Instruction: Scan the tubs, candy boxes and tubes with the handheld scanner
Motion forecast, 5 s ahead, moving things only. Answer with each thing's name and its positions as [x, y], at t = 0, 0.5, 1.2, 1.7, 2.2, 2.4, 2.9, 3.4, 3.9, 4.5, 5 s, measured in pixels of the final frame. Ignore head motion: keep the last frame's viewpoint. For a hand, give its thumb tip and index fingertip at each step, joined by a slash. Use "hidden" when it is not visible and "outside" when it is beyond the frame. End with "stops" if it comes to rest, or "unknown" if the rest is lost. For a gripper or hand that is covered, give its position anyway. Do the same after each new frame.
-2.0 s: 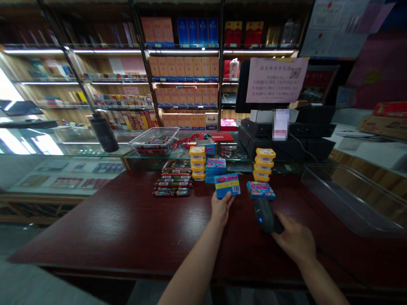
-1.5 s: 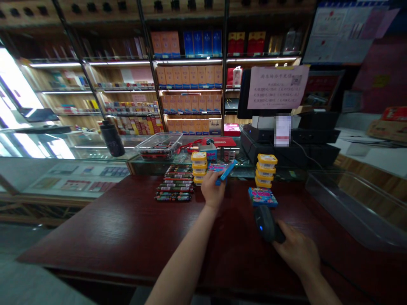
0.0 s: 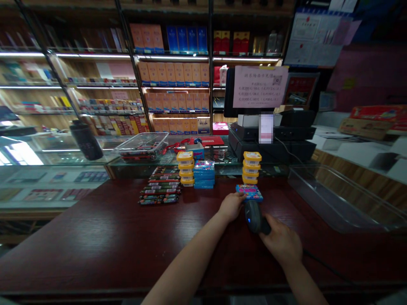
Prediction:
blue and pink candy box: [249, 191] [248, 191] [231, 197] [210, 192] [211, 190] [211, 191] [213, 191] [214, 184] [205, 167] stops
left hand: [243, 204]/[249, 197] [245, 203]/[248, 194] [224, 200]/[225, 200] [216, 196]/[212, 196] [217, 197]/[213, 194] [216, 196]/[214, 195] [218, 198]/[215, 194] [214, 188]/[213, 188] [206, 168]/[208, 168] [208, 171]/[212, 166] [204, 176]/[210, 167]
right hand: [263, 227]/[262, 220] [263, 226]/[262, 220] [263, 226]/[262, 220] [261, 231]/[258, 223] [244, 234]/[248, 228] [245, 233]/[249, 230] [263, 228]/[262, 218] [267, 227]/[264, 219] stops

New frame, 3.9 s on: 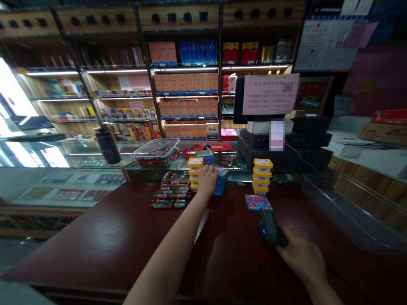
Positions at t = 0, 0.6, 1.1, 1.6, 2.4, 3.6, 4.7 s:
blue and pink candy box: [258, 202] [258, 202] [258, 202] [258, 202] [256, 202] [240, 202] [222, 195]
left hand: [216, 174]/[218, 173] [218, 177]/[222, 171] [215, 181]/[220, 172] [221, 175]/[222, 173] [250, 214]/[256, 207] [236, 203]/[231, 201] [212, 198]/[227, 194]
right hand: [279, 237]/[276, 230] [280, 237]/[277, 230] [279, 236]/[277, 230] [281, 236]/[278, 228] [281, 236]/[279, 229] [281, 239]/[278, 231] [260, 238]/[263, 237]

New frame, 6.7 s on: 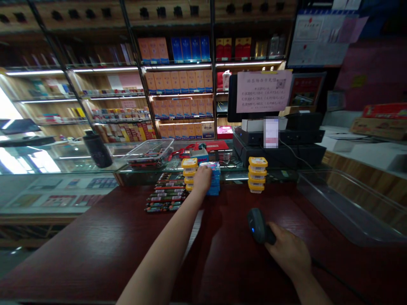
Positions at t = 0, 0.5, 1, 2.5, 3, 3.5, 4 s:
dark handheld barcode scanner: [258, 225] [259, 223] [259, 222] [258, 235] [261, 224] stops
small yellow-lidded tub: [258, 163] [258, 163] [259, 160] [227, 201] [227, 201] [214, 200] [197, 199]
left hand: [209, 173]/[211, 174] [247, 175]/[250, 164] [252, 165]/[256, 162] [223, 207]/[222, 205] [222, 208]/[222, 204] [208, 208]/[212, 203] [197, 207]/[198, 201]
right hand: [270, 237]/[265, 228] [271, 235]/[268, 228] [272, 234]/[268, 226] [258, 250]/[256, 236] [266, 237]/[268, 229] [270, 234]/[269, 227] [271, 235]/[269, 229]

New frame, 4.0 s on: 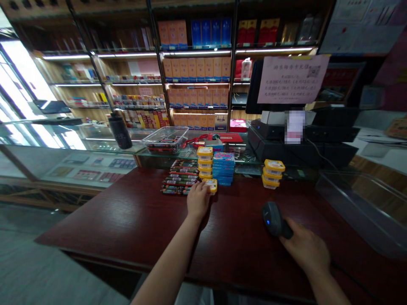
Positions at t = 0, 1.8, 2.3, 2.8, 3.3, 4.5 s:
dark handheld barcode scanner: [274, 219] [273, 215] [273, 217] [270, 220] [259, 220] [269, 217]
small yellow-lidded tub: [274, 167] [275, 163] [253, 177] [226, 191] [228, 190] [207, 177]
left hand: [209, 193]/[211, 187] [271, 167]/[272, 165] [245, 181]/[246, 177] [223, 192]/[222, 190] [223, 193]/[222, 192] [203, 183]/[204, 179]
right hand: [283, 228]/[282, 222] [284, 226]/[281, 221] [284, 227]/[282, 222] [273, 230]/[272, 222] [257, 234]/[257, 222] [279, 226]/[277, 220]

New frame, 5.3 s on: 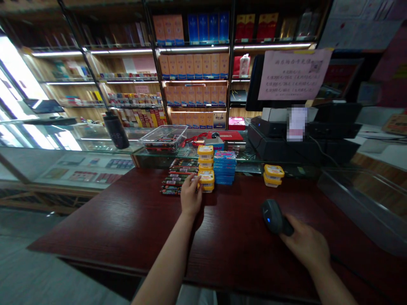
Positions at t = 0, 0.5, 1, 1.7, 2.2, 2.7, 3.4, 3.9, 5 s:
dark handheld barcode scanner: [274, 217] [275, 214] [275, 214] [275, 214] [271, 217] [263, 222] [271, 214] stops
small yellow-lidded tub: [274, 172] [274, 172] [274, 169] [245, 186] [231, 191] [230, 191] [235, 189] [206, 169] [205, 169]
left hand: [201, 186]/[202, 177] [253, 185]/[260, 181] [270, 175]/[272, 173] [237, 191]/[239, 187] [226, 197]/[225, 193] [225, 197]/[225, 194] [227, 195]/[230, 190] [198, 174]/[201, 170] [251, 192]/[258, 189]
right hand: [283, 226]/[282, 220] [286, 225]/[284, 218] [286, 224]/[284, 218] [288, 226]/[285, 218] [270, 230]/[271, 221] [261, 238]/[261, 222] [281, 225]/[280, 217] [282, 226]/[280, 218] [285, 228]/[282, 221]

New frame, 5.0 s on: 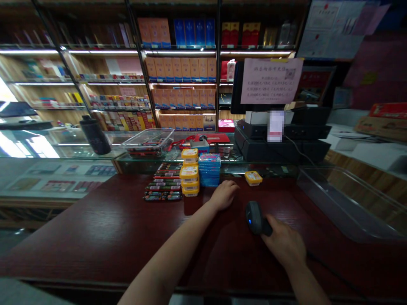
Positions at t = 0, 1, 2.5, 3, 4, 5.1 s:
dark handheld barcode scanner: [255, 218] [255, 218] [247, 224] [248, 215] [245, 221] [244, 222]
small yellow-lidded tub: [253, 178] [236, 192] [218, 195] [217, 195] [185, 166] [187, 166]
left hand: [235, 194]/[242, 191] [228, 196]/[233, 196] [216, 197]/[212, 195] [217, 198]/[212, 194] [186, 174]/[183, 164] [200, 178]/[189, 163]
right hand: [266, 229]/[263, 222] [267, 228]/[264, 220] [243, 240]/[244, 231] [255, 225]/[255, 219] [255, 230]/[252, 223] [254, 230]/[251, 223]

